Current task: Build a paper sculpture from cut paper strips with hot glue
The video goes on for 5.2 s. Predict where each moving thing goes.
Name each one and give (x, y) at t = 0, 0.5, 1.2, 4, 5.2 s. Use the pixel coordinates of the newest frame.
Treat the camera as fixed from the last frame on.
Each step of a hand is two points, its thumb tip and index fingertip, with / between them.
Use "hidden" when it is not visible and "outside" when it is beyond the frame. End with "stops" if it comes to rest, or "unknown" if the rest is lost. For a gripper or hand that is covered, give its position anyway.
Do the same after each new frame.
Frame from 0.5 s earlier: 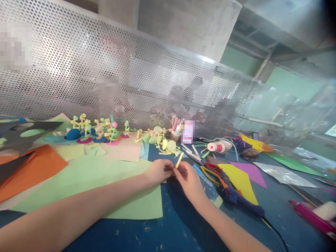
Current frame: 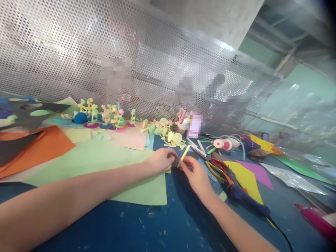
yellow paper stick on a black round base: (183, 157) (183, 157) (188, 155) (181, 148) (179, 150)
large light green paper sheet: (109, 165) (109, 165) (109, 165) (113, 171) (119, 175)
left hand: (172, 158)/(178, 159) (172, 158)/(179, 162) (168, 130)/(176, 139) (132, 209)/(132, 202) (109, 206)/(125, 204)
right hand: (182, 161)/(179, 161) (181, 161)/(181, 160) (185, 160)/(183, 158) (186, 141)/(188, 145) (156, 200)/(159, 202)

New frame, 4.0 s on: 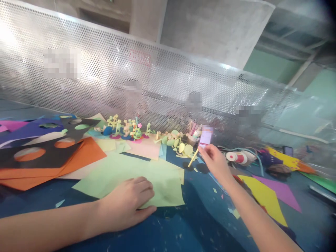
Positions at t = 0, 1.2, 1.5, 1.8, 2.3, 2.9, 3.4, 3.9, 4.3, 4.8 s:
large light green paper sheet: (135, 176) (139, 180) (140, 181) (140, 179) (138, 181) (138, 181) (138, 181) (143, 181) stops
left hand: (155, 207)/(154, 203) (137, 203)/(148, 203) (136, 200)/(154, 207) (134, 200)/(161, 206) (147, 208)/(168, 206) (146, 208)/(165, 208) (147, 210)/(166, 210) (142, 207)/(147, 209) (137, 207)/(144, 205) (135, 208)/(144, 209)
right hand: (198, 153)/(200, 157) (173, 204)/(176, 207) (173, 204)/(176, 207) (173, 205)/(177, 204) (170, 204)/(177, 204) (190, 208)/(188, 197) (173, 204)/(172, 204) (174, 207)/(170, 209) (173, 210)/(168, 216) (173, 211)/(158, 210)

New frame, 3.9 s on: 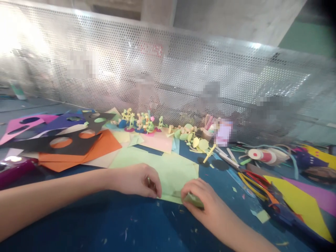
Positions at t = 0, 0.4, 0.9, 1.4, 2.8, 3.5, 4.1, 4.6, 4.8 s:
left hand: (156, 196)/(161, 198) (151, 196)/(158, 194) (150, 196)/(158, 198) (148, 194)/(156, 202) (132, 193)/(142, 192) (129, 192)/(137, 194) (120, 189)/(130, 183) (113, 188)/(115, 188) (112, 188)/(114, 189)
right hand: (188, 200)/(184, 201) (188, 202)/(182, 208) (187, 204)/(172, 201) (185, 208)/(168, 204) (180, 208)/(163, 201) (171, 209)/(151, 204) (161, 207)/(144, 202) (156, 206)/(139, 199) (153, 207)/(135, 199)

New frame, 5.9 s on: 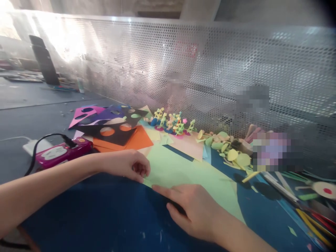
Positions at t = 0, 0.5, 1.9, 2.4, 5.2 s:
large light green paper sheet: (185, 175) (185, 175) (189, 182) (186, 178) (275, 169)
left hand: (142, 182)/(147, 178) (137, 179)/(146, 177) (138, 176)/(144, 183) (149, 187)/(143, 183) (224, 98)/(239, 123)
right hand: (172, 205)/(155, 190) (166, 201)/(151, 185) outside/(258, 244) (198, 213)/(189, 206) outside

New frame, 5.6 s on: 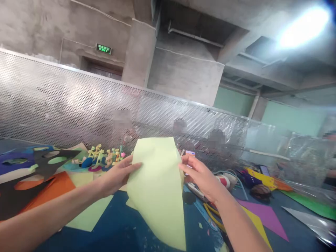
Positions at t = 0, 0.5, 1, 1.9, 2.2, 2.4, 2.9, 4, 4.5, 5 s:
large light green paper sheet: (159, 186) (153, 194) (150, 183) (135, 196) (133, 194) (134, 193) (130, 186) (132, 191) stops
scissors with red and yellow handles: (211, 211) (211, 211) (211, 211) (211, 211) (211, 211) (211, 211) (211, 211) (212, 209) (212, 204) (210, 176)
left hand: (143, 164)/(146, 157) (143, 171)/(149, 165) (140, 158)/(144, 157) (125, 176)/(126, 174) (120, 175)/(122, 172) (122, 176)/(124, 172) (119, 174)/(121, 170) (125, 178)/(124, 177) stops
right hand: (179, 163)/(177, 163) (187, 154)/(184, 157) (176, 160)/(173, 167) (153, 181)/(155, 192) (150, 188)/(152, 197) (153, 187)/(153, 195) (152, 191)/(153, 198) (210, 205)/(212, 204) (210, 200)/(212, 200) (209, 172)/(210, 172)

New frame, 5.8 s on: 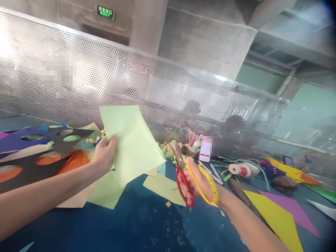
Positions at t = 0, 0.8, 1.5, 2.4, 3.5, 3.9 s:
large light green paper sheet: (131, 142) (132, 140) (131, 140) (131, 138) (139, 140) (140, 138)
scissors with red and yellow handles: (189, 175) (182, 184) (182, 184) (182, 184) (185, 179) (186, 178)
left hand: (119, 136)/(120, 134) (118, 134)/(119, 133) (119, 134)/(120, 133) (118, 133)/(120, 132) (129, 136)/(128, 129) (131, 137)/(134, 133)
right hand: (186, 159)/(183, 182) (176, 172)/(177, 197) (176, 169)/(176, 197) (177, 168)/(180, 193) unknown

